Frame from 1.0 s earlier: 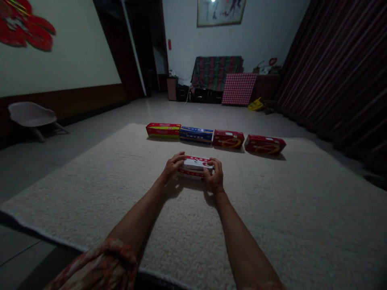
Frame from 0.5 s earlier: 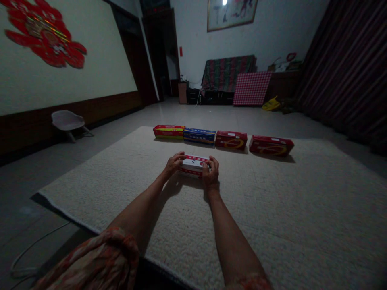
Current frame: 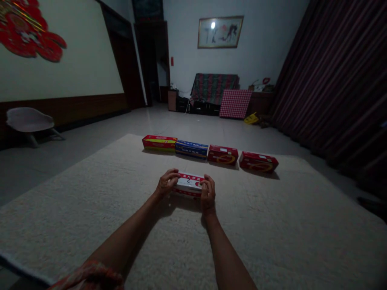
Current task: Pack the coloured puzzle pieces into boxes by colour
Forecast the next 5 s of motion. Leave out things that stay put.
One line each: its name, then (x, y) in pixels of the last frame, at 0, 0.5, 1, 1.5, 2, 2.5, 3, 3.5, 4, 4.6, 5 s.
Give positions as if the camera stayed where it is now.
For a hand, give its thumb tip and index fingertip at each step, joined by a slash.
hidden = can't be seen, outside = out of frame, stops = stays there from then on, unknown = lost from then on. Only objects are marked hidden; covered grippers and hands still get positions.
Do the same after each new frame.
left hand: (176, 179)/(179, 178) (177, 180)/(181, 179) (178, 182)/(184, 180) (185, 181)/(189, 180) (184, 183)/(189, 180) (181, 183)/(185, 181) (181, 183)/(184, 178) (177, 184)/(181, 175) (178, 184)/(181, 175) (174, 185)/(183, 174) (172, 180)/(182, 171)
right hand: (205, 184)/(200, 185) (204, 186)/(201, 186) (203, 187)/(201, 186) (203, 186)/(200, 183) (202, 187)/(200, 183) (202, 186)/(201, 183) (201, 183)/(200, 181) (195, 183)/(194, 178) (194, 183)/(192, 179) (196, 183)/(191, 179) (194, 173)/(191, 175)

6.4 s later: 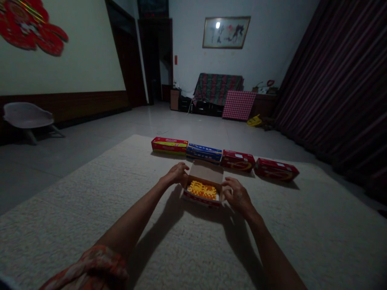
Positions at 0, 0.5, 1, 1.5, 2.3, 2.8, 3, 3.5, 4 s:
white and red cardboard box: (204, 190) (203, 191) (203, 191) (198, 176) (197, 178) (195, 176) (195, 175) (193, 173) (192, 166)
bunch of yellow puzzle pieces: (203, 190) (203, 190) (202, 191) (196, 181) (195, 181) (190, 186) (190, 186) (189, 185) (186, 179)
left hand: (184, 175)/(188, 170) (187, 177)/(189, 174) (186, 179)/(191, 175) (181, 174)/(186, 164) (180, 177)/(185, 167) (179, 175)/(183, 167) (179, 175)/(181, 167) (179, 171)/(179, 165) (179, 164)/(177, 159)
right hand: (227, 189)/(220, 186) (220, 188)/(221, 182) (222, 191)/(217, 182) (214, 181)/(212, 172) (213, 185)/(212, 175) (211, 185)/(211, 178) (211, 185)/(212, 180) (208, 186)/(207, 177) (206, 179)/(207, 174)

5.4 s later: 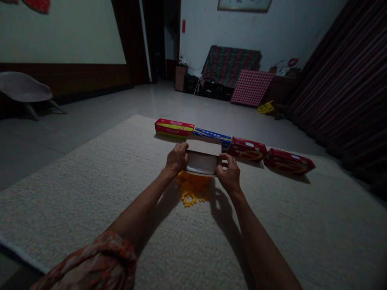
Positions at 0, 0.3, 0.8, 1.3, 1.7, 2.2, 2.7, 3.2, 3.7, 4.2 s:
white and red cardboard box: (203, 160) (205, 172) (203, 180) (202, 181) (204, 178) (204, 177) (204, 180) stops
left hand: (183, 153)/(188, 147) (186, 161)/(191, 157) (187, 161)/(185, 158) (178, 156)/(179, 155) (191, 168)/(189, 157) (188, 168)/(188, 148) (190, 166)/(191, 153) (180, 162)/(184, 158) (185, 167)/(189, 163) (187, 163)/(189, 160)
right hand: (221, 166)/(219, 156) (223, 174)/(223, 165) (226, 171)/(228, 169) (231, 171)/(233, 168) (222, 178)/(225, 170) (219, 179)/(229, 162) (219, 180)/(222, 169) (217, 182)/(216, 178) stops

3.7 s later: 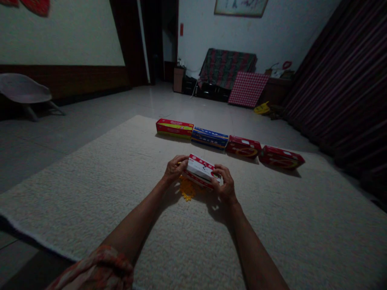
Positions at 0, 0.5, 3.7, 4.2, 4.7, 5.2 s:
white and red cardboard box: (201, 172) (201, 172) (347, 205) (352, 211) stops
right hand: (212, 177)/(213, 173) (214, 176)/(213, 173) (334, 200)/(337, 190) (273, 159)/(272, 146) unknown

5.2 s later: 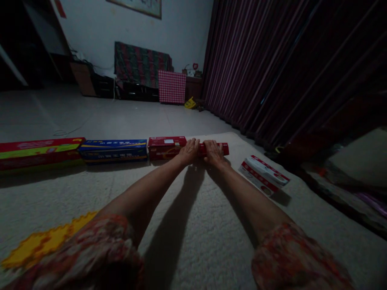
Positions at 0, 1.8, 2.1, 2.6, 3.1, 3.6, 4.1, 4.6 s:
dark red cardboard box: (210, 151) (152, 217) (154, 216) (155, 214) (155, 213) (154, 215) (157, 214) (157, 212)
bunch of green puzzle pieces: hidden hidden hidden (151, 219) (151, 219) (151, 219) (151, 219) (154, 210)
left hand: (199, 155)/(200, 142) (132, 228)/(141, 187) (135, 219)/(140, 188) (131, 218)/(138, 185) (126, 183)/(125, 168) (134, 196)/(137, 192) (109, 204)/(125, 193) (115, 204)/(126, 195)
right hand: (208, 156)/(203, 142) (169, 210)/(161, 201) (171, 202)/(171, 197) (170, 189)/(177, 178) (175, 190)/(190, 164) (175, 202)/(168, 192) (195, 195)/(188, 189) (188, 197)/(182, 187)

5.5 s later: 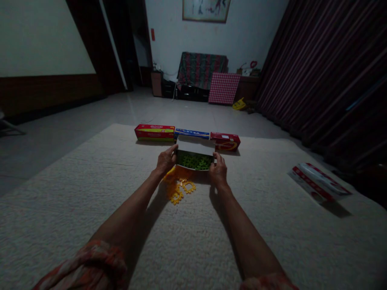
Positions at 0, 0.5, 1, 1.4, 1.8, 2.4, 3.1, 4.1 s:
dark red cardboard box: (195, 157) (178, 157) (176, 155) (181, 147) (213, 163) (228, 172) stops
bunch of green puzzle pieces: (195, 162) (178, 164) (177, 168) (163, 173) stops
left hand: (174, 155)/(178, 145) (161, 162)/(159, 146) unknown
right hand: (213, 165)/(212, 153) (195, 169)/(195, 157) (194, 165)/(194, 151) (197, 154)/(197, 144) (231, 156)/(232, 154) (253, 165)/(256, 166) (246, 170)/(250, 160) (243, 171)/(245, 170)

